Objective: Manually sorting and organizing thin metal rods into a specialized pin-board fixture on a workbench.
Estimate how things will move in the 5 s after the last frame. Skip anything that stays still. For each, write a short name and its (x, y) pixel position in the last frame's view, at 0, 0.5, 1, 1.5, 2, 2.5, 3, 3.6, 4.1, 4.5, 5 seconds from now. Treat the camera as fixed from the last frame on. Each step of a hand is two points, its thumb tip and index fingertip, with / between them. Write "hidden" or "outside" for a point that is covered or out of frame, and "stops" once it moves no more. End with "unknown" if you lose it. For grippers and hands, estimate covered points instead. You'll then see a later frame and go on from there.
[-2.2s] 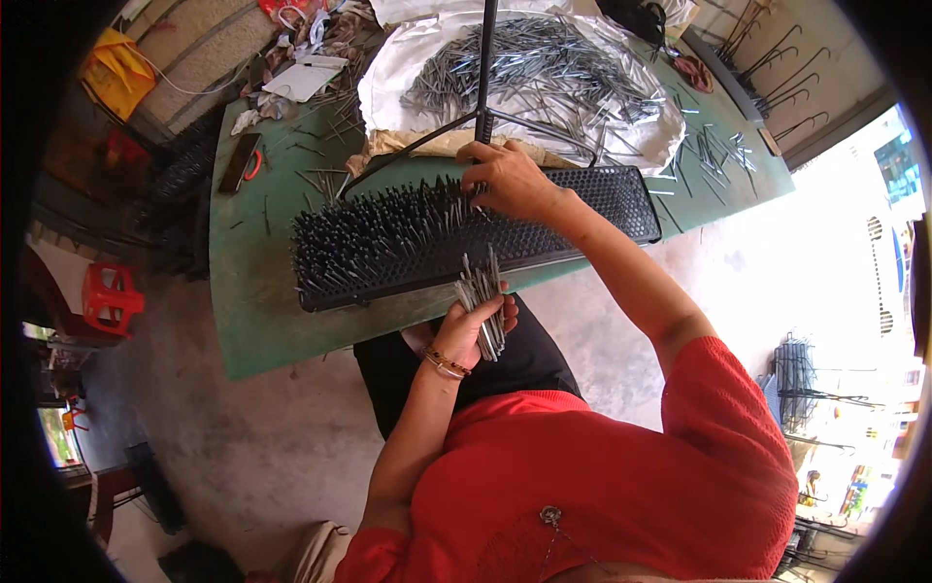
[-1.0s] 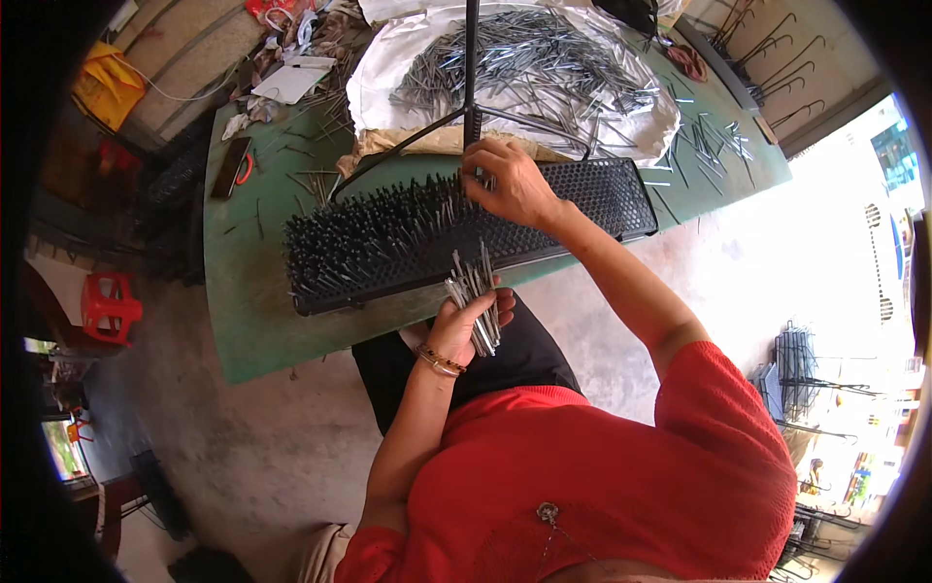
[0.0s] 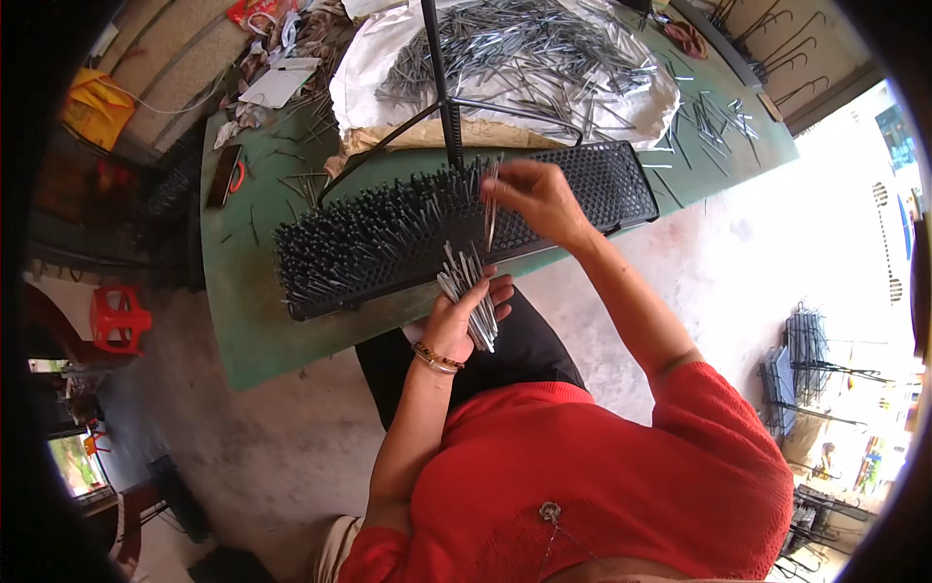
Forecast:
small pinch of metal rods: hidden hidden hidden hidden hidden hidden hidden (475, 252) (461, 201) hidden hidden
right hand: (485, 191)/(484, 195) (479, 170)/(482, 158) (484, 179)/(487, 147) (480, 188)/(471, 168) (491, 186)/(483, 164) (485, 186)/(477, 166) (489, 180)/(471, 162) (471, 247)/(481, 253) (468, 177)/(472, 176) (461, 180)/(463, 168) (459, 193)/(458, 180)

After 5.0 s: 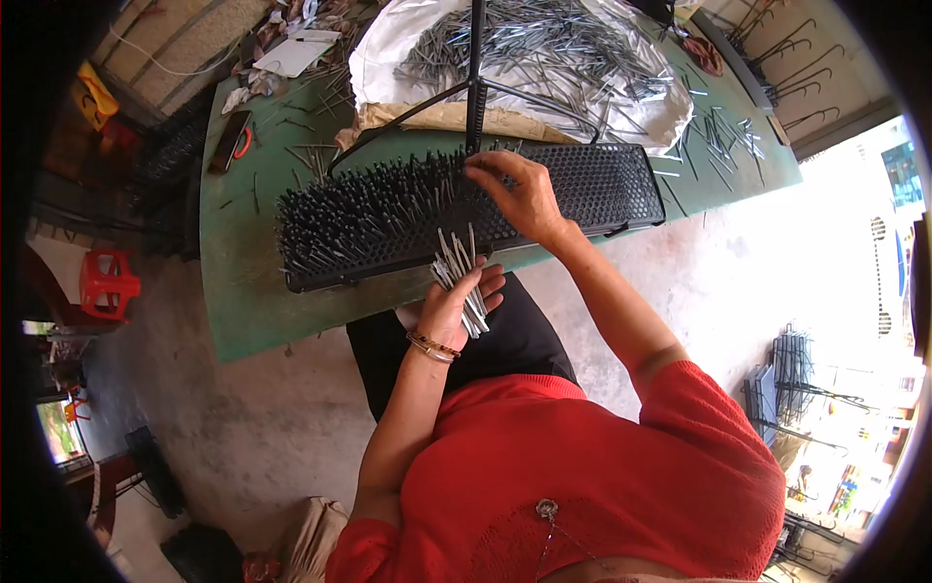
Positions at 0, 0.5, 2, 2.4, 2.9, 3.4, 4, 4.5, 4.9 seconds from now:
right hand: (476, 175)/(476, 162) (472, 180)/(471, 165) (472, 186)/(467, 166) (465, 191)/(460, 173) (466, 190)/(456, 172) (459, 189)/(453, 172) (463, 195)/(456, 178) (468, 183)/(468, 173) (475, 176)/(470, 161)

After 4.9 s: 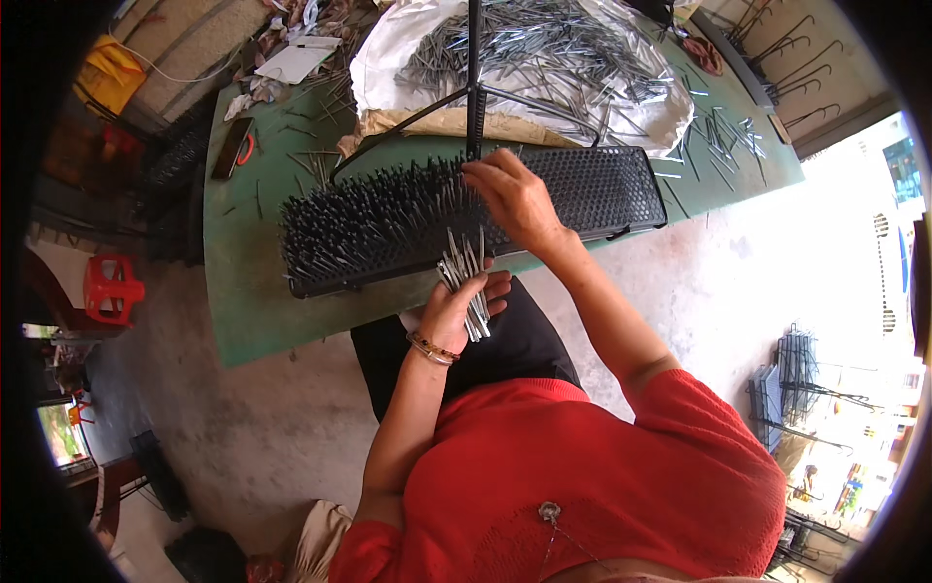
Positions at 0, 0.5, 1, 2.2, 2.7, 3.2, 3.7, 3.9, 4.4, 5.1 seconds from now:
small pinch of metal rods: hidden hidden hidden hidden hidden (506, 260) (503, 257) (509, 185) hidden hidden
left hand: (481, 274)/(490, 263) (480, 268)/(487, 264) (478, 270)/(485, 267) (491, 271)/(501, 264) (488, 272)/(496, 261) (500, 272)/(509, 261) (492, 274)/(499, 263) (492, 278)/(500, 273) (495, 281)/(503, 278) (499, 279)/(506, 273)
right hand: (474, 182)/(469, 167) (468, 160)/(464, 148) (458, 181)/(453, 166) (477, 170)/(476, 145) (479, 184)/(474, 168) (502, 217)/(500, 224) (503, 219)/(499, 214) (519, 166)/(516, 161) (487, 170)/(488, 156) (489, 219)/(486, 197)

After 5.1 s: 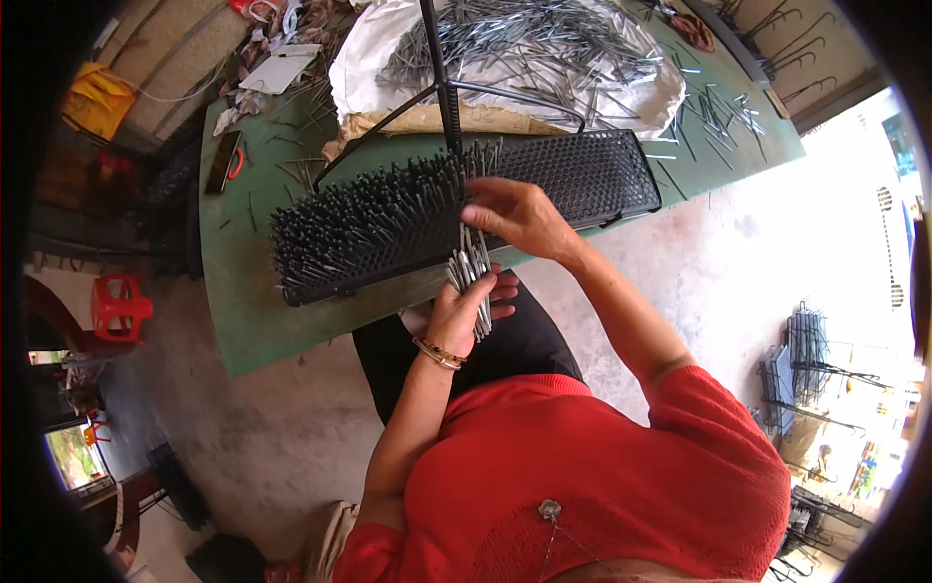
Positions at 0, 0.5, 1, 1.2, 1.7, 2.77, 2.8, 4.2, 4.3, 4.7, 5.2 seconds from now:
bundle of thin metal rods: (472, 283) (487, 272) (483, 276) (477, 273) (481, 285) (475, 287) (475, 287) (469, 278) (471, 277) (457, 283) (451, 288)
small pinch of metal rods: hidden hidden hidden hidden hidden hidden hidden hidden hidden (481, 269) (463, 215)
left hand: (489, 275)/(497, 268) (501, 260)/(514, 255) (495, 265)/(507, 259) (492, 266)/(504, 256) (494, 271)/(506, 264) (488, 273)/(502, 268) (488, 273)/(502, 269) (484, 268)/(495, 254) (487, 268)/(499, 253) (476, 269)/(488, 260) (466, 276)/(475, 268)
right hand: (474, 215)/(470, 193) (490, 155)/(491, 130) (477, 180)/(472, 161) (481, 193)/(483, 178) (485, 158)/(485, 158) (465, 183)/(462, 169) (465, 182)/(462, 168) (474, 201)/(475, 191) (473, 216)/(477, 214) (466, 243)/(470, 242) (457, 181)/(460, 191)

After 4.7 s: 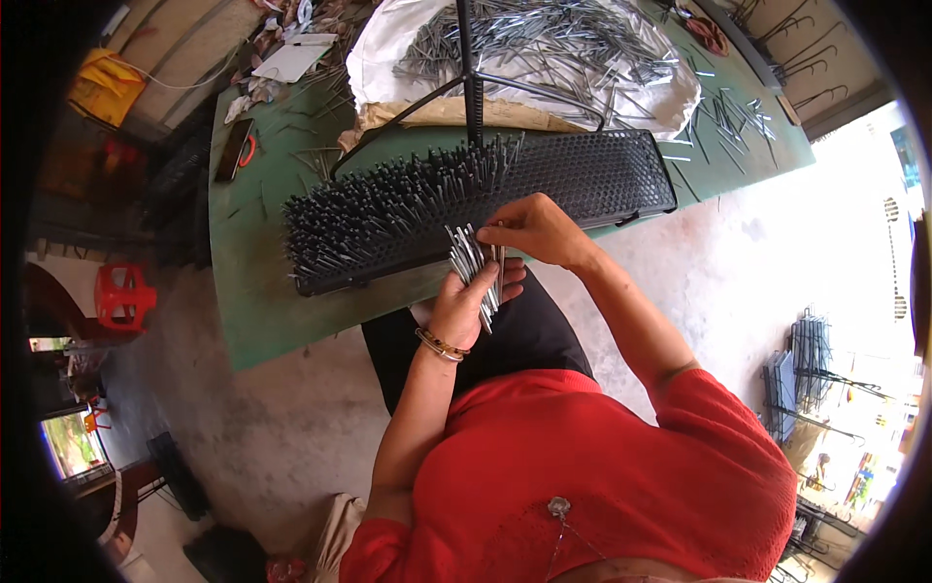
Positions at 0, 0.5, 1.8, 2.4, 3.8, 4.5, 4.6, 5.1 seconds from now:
bundle of thin metal rods: (475, 275) (467, 281) (468, 284) (473, 279) (472, 279) (452, 282) stops
small pinch of metal rods: (499, 262) (483, 207) hidden hidden hidden hidden hidden hidden
small pinch of metal rods: hidden hidden hidden hidden hidden (467, 212) (453, 195) hidden
left hand: (494, 263)/(505, 254) (484, 269)/(492, 261) (485, 270)/(498, 261) (490, 269)/(504, 255) (487, 269)/(500, 256) (464, 263)/(481, 255) stops
right hand: (486, 236)/(489, 235) (478, 173)/(480, 184) (448, 193)/(441, 174) (467, 240)/(476, 238) (471, 188)/(467, 171) (472, 185)/(473, 184) (461, 174)/(461, 170) (447, 181)/(451, 166)

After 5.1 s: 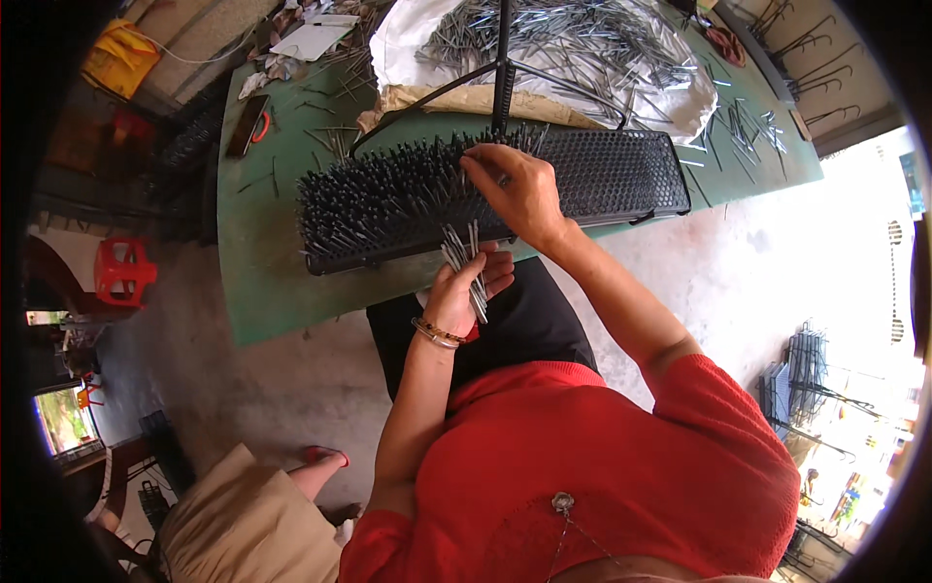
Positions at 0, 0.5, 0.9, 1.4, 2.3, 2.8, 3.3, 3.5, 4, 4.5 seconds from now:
bundle of thin metal rods: (466, 271) (466, 270) (464, 271) (465, 271) (484, 263) (473, 269) (472, 267) (473, 269) stops
left hand: (479, 255)/(493, 247) (479, 254)/(490, 244) (478, 253)/(489, 245) (478, 254)/(492, 246) (494, 242)/(514, 237) (483, 251)/(499, 246) (480, 250)/(494, 241) (483, 252)/(496, 241) (486, 245)/(505, 236) (487, 250)/(505, 244)
right hand: (471, 166)/(475, 152) (457, 182)/(456, 165) (454, 192)/(454, 175) (459, 184)/(451, 159) (483, 159)/(484, 145) (481, 168)/(482, 151) (481, 176)/(478, 158) (477, 182)/(471, 165) (486, 223)/(490, 214) (504, 156)/(506, 142)

